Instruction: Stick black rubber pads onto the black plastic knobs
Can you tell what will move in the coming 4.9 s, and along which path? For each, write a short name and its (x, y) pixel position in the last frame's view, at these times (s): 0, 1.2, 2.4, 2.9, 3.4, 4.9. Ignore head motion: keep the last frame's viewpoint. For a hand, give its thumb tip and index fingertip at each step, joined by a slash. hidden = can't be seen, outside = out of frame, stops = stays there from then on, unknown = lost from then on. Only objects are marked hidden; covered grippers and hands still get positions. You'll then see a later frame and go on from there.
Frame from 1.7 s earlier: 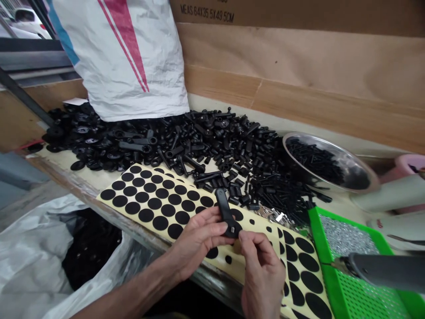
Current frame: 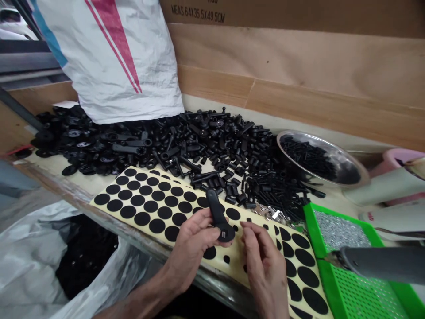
black plastic knob: hidden hidden hidden hidden (214, 165) (217, 211)
black rubber pad: (233, 214) (233, 214) (237, 219) hidden hidden (227, 227)
left hand: (220, 227)/(224, 212) (222, 230)/(236, 218) (232, 224)/(231, 224) (215, 152)/(221, 146) (204, 154)/(202, 152) (223, 208)/(225, 213)
right hand: (245, 229)/(242, 225) (240, 215)/(242, 211) (248, 221)/(246, 228) unknown

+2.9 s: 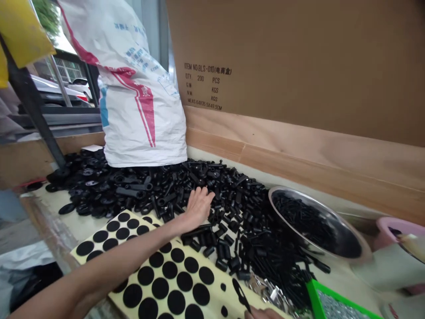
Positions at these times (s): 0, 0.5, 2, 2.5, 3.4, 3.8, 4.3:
black plastic knob: hidden (207, 221) (205, 281) (204, 280) (206, 277) (204, 277) (197, 285)
left hand: (211, 204)/(217, 198) (199, 210)/(198, 206) (211, 277)/(213, 284) (211, 276)/(215, 283) (213, 276)/(216, 280) (213, 298)/(214, 282) (204, 306)/(206, 284)

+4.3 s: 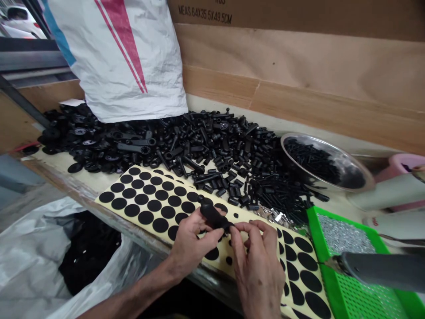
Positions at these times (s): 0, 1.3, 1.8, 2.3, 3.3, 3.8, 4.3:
left hand: (222, 229)/(222, 214) (198, 229)/(203, 223) (209, 227)/(212, 223) (210, 217)/(212, 215) (221, 156)/(223, 154) (224, 142)/(222, 136) (221, 155)/(224, 146)
right hand: (233, 228)/(242, 220) (229, 215)/(231, 214) unknown

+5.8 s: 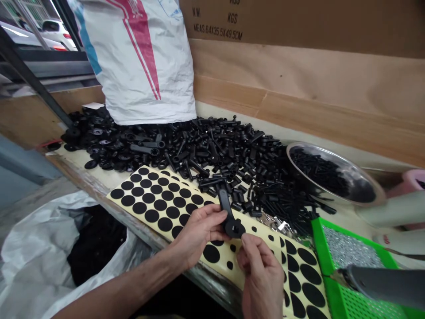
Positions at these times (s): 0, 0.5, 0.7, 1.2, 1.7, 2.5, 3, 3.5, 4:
black plastic knob: (227, 213) (228, 212) (227, 211) (228, 211) (228, 211) (222, 212) (218, 214) (212, 218) hidden
black rubber pad: (235, 229) (236, 228) (236, 228) (236, 228) (236, 227) (231, 227) (227, 229) (219, 236) hidden
left hand: (228, 212)/(231, 214) (229, 210)/(232, 214) (229, 210)/(231, 214) (229, 210)/(232, 213) (229, 211)/(232, 213) (229, 223)/(228, 212) (224, 227)/(223, 214) (218, 226)/(222, 217) (97, 223)/(103, 213)
right hand: (244, 234)/(243, 248) (245, 233)/(244, 243) (243, 234)/(242, 243) (244, 233)/(242, 240) (243, 232)/(240, 239) (242, 238)/(237, 232) (242, 247)/(235, 232) (229, 234)/(225, 239) (231, 232)/(231, 227)

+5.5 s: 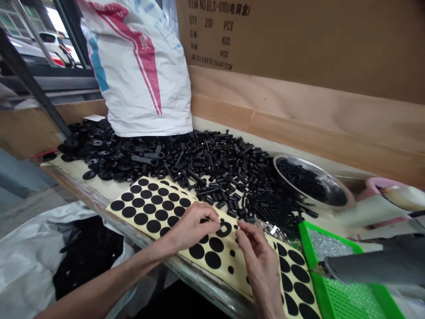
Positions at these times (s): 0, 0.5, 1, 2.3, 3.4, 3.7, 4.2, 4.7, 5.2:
black plastic knob: hidden hidden (232, 179) (219, 214) stops
black rubber pad: (224, 229) hidden hidden (235, 230) (230, 230) stops
left hand: (220, 225)/(221, 230) (215, 176)/(222, 174) (221, 178)/(225, 182) (223, 214)/(228, 218) (226, 215)/(231, 220) (226, 215)/(230, 220) (225, 214)/(229, 218) (229, 225)/(228, 217) (229, 226)/(227, 219)

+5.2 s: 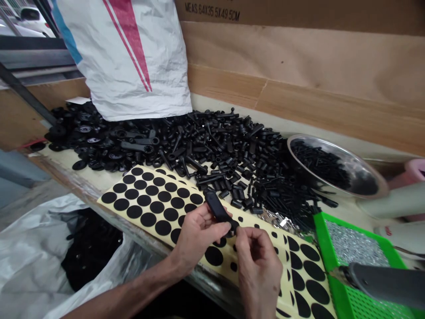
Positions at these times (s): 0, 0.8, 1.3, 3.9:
black rubber pad: (231, 227) (225, 235) hidden hidden
right hand: (238, 227)/(239, 237) (234, 230)/(227, 235) (228, 248)/(226, 239) (245, 229)/(261, 218)

